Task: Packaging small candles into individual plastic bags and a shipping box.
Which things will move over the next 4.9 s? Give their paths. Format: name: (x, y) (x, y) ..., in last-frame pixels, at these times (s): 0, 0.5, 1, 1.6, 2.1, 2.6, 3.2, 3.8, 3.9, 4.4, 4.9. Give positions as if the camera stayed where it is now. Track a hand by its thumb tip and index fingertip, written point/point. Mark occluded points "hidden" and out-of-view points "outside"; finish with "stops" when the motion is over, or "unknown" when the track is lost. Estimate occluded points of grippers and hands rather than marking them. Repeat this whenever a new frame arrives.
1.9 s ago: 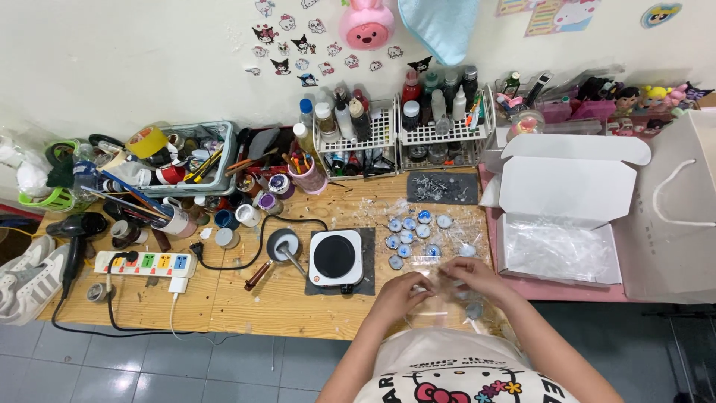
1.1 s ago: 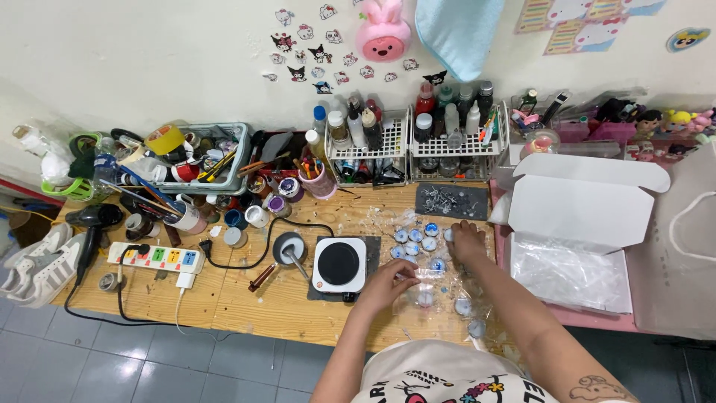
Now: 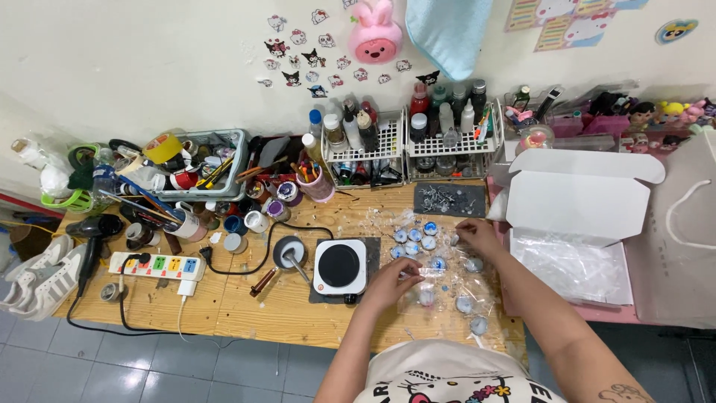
round blue-grey wax candle: hidden (443, 239) (457, 234) (443, 261) (438, 282) (447, 275) (448, 280) (446, 276) (448, 281) (448, 301) (442, 316)
small clear plastic bag: (430, 285) (431, 285) (431, 285) (440, 281) (438, 279) (446, 265) (447, 269) (447, 268) (448, 273) (448, 295) (443, 312)
left hand: (421, 280)/(414, 273) (424, 281)/(418, 274) (422, 281)/(415, 273) (438, 281)/(435, 272) (439, 267)/(437, 258) (432, 246)/(430, 230) (426, 246)/(441, 242) (441, 248)/(437, 243) (448, 254)/(434, 236) (436, 289)/(437, 282) (429, 307)/(429, 304)
right hand: (456, 232)/(457, 227) (444, 254)/(443, 230) (448, 245)/(450, 226) (455, 273)/(439, 246) (458, 271)/(447, 262) (466, 246)/(457, 237) (481, 251)/(461, 244) (464, 257)/(460, 241) (462, 258)/(458, 249) (467, 284)/(462, 277) (457, 307)/(460, 300)

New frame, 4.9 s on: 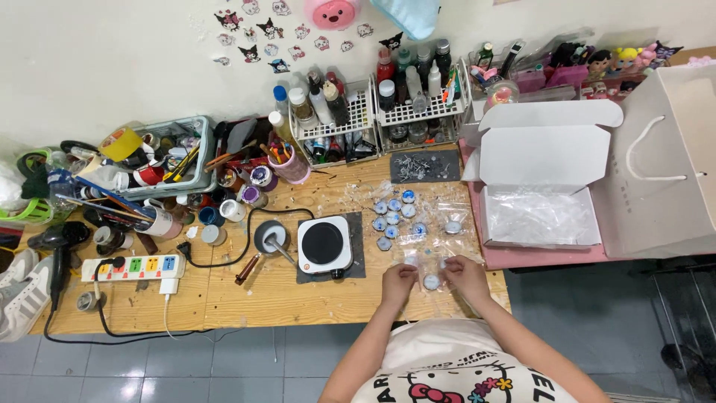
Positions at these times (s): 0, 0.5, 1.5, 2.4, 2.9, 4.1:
small clear plastic bag: hidden (545, 192) (527, 204) (434, 248) (421, 265) (424, 262)
left hand: (417, 274)/(417, 272) (452, 241)/(450, 232) (532, 183)/(527, 183) (422, 233)/(421, 229) (412, 247)/(411, 242) (415, 249)/(411, 228)
right hand: (444, 270)/(446, 263) (555, 203)/(571, 195) (553, 193)/(549, 182) (449, 235)/(443, 221) (432, 249)/(425, 249) (436, 248)/(429, 249)

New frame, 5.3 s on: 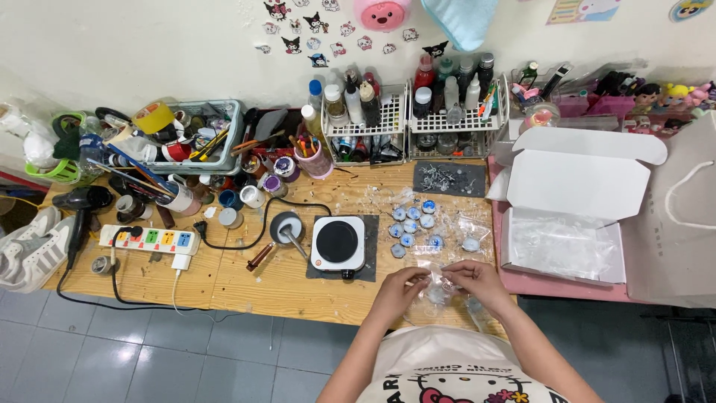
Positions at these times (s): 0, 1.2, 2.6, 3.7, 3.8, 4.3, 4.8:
small clear plastic bag: (436, 285) (431, 289) (434, 278) (421, 268) (420, 274) (396, 299) (394, 297)
left hand: (425, 285)/(428, 272) (430, 280)/(426, 273) (436, 274)/(430, 269) (414, 269)/(410, 262) (410, 274)/(406, 269) (386, 289)/(381, 288) (380, 286)/(375, 284)
right hand: (450, 276)/(445, 272) (442, 271)/(435, 267) (447, 261)/(442, 263) (433, 256)/(429, 256) (431, 261)/(425, 262) (403, 264)/(402, 242) (399, 264)/(398, 245)

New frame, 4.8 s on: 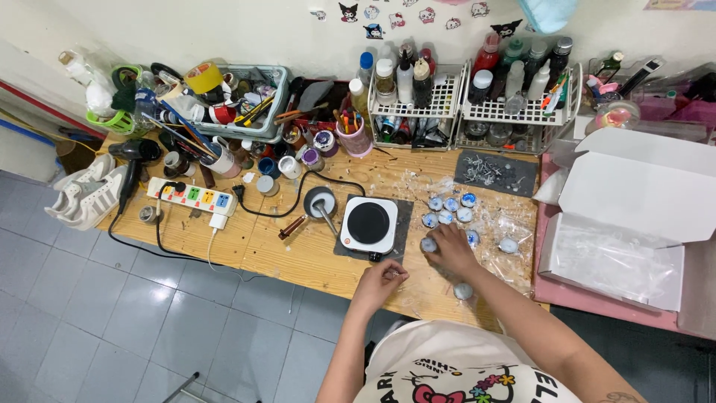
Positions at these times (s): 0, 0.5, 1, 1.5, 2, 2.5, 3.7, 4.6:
round blue-grey wax candle: (428, 244) (457, 238) (484, 242) (495, 245) (492, 239) stops
small clear plastic bag: (420, 290) (453, 273) (467, 273) (468, 274) (470, 270) (471, 266) (480, 246) (484, 246)
left hand: (406, 276)/(401, 274) (439, 260)/(440, 255) (462, 254)/(464, 250) (470, 250)/(470, 245) (477, 246)/(478, 242) (473, 245)/(473, 240) (472, 224)/(464, 198) (479, 225)/(481, 218)
right hand: (427, 256)/(429, 236) (463, 253)/(449, 228) (490, 254)/(477, 231) (498, 258)/(482, 232) (494, 252)/(487, 224) (499, 242)/(490, 227) (505, 234)/(504, 225) (509, 229)/(507, 223)

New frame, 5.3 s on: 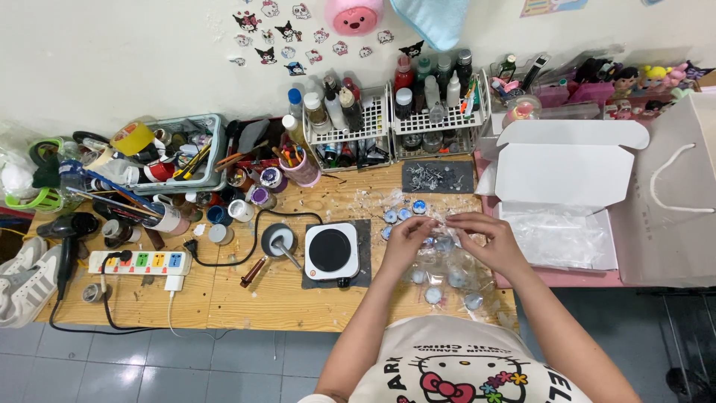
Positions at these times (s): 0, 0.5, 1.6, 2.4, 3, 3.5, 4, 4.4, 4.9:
round blue-grey wax candle: (443, 242) (446, 246) (400, 281) hidden hidden hidden hidden hidden hidden
small clear plastic bag: (441, 245) (445, 248) (400, 286) hidden hidden hidden hidden hidden hidden
small clear plastic bag: hidden hidden hidden hidden (533, 233) (549, 231) (540, 244) (519, 226) (481, 227)
bunch of clear plastic bags: hidden hidden hidden (557, 232) (559, 233) (564, 226) (557, 230) (585, 218) (570, 227)
left hand: (429, 223)/(437, 223) (435, 228)/(438, 221) (394, 269)/(393, 265) (422, 263)/(412, 243) (519, 230)/(516, 211) (539, 222)/(541, 219) (536, 220)/(538, 223) (517, 208)/(520, 212) (458, 210)/(459, 207)
right hand: (459, 234)/(449, 224) (463, 226)/(460, 218) (465, 270)/(460, 267) (510, 255)/(511, 246) (545, 235)/(554, 232) (590, 220)/(565, 229) (561, 233)/(545, 234) (578, 228)/(576, 231) (499, 233)/(492, 231)

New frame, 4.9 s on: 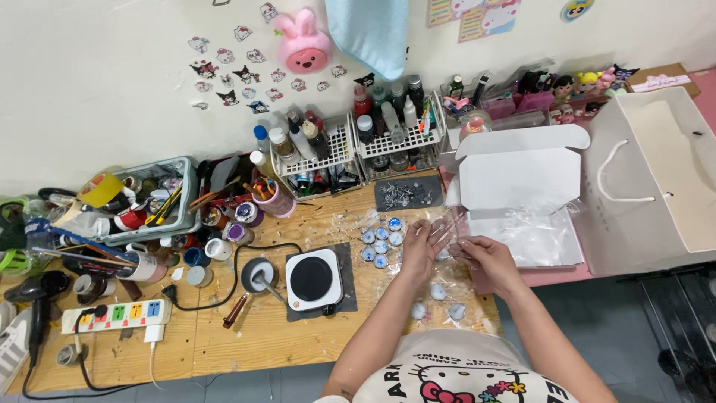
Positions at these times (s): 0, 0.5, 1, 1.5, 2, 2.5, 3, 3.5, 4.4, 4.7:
small clear plastic bag: (450, 238) (417, 254) (414, 279) (409, 281) (409, 280) (408, 272) (410, 279) (414, 289) (410, 280) (412, 287)
left hand: (427, 225)/(428, 222) (404, 254)/(399, 248) (404, 279)/(406, 273) (408, 269)/(403, 254) (404, 264)/(403, 253) (395, 253)/(403, 242) (403, 266)/(406, 252) (402, 266)/(402, 261) (401, 268)/(396, 256) (405, 268)/(407, 267)
right hand: (467, 242)/(460, 241) (436, 247)/(437, 239) (422, 260)/(414, 252) (418, 267)/(412, 258) (416, 271)/(411, 260) (413, 267)/(413, 251) (418, 264)/(412, 259) (413, 271)/(412, 268) (425, 270)/(419, 270) (416, 281)/(423, 257)

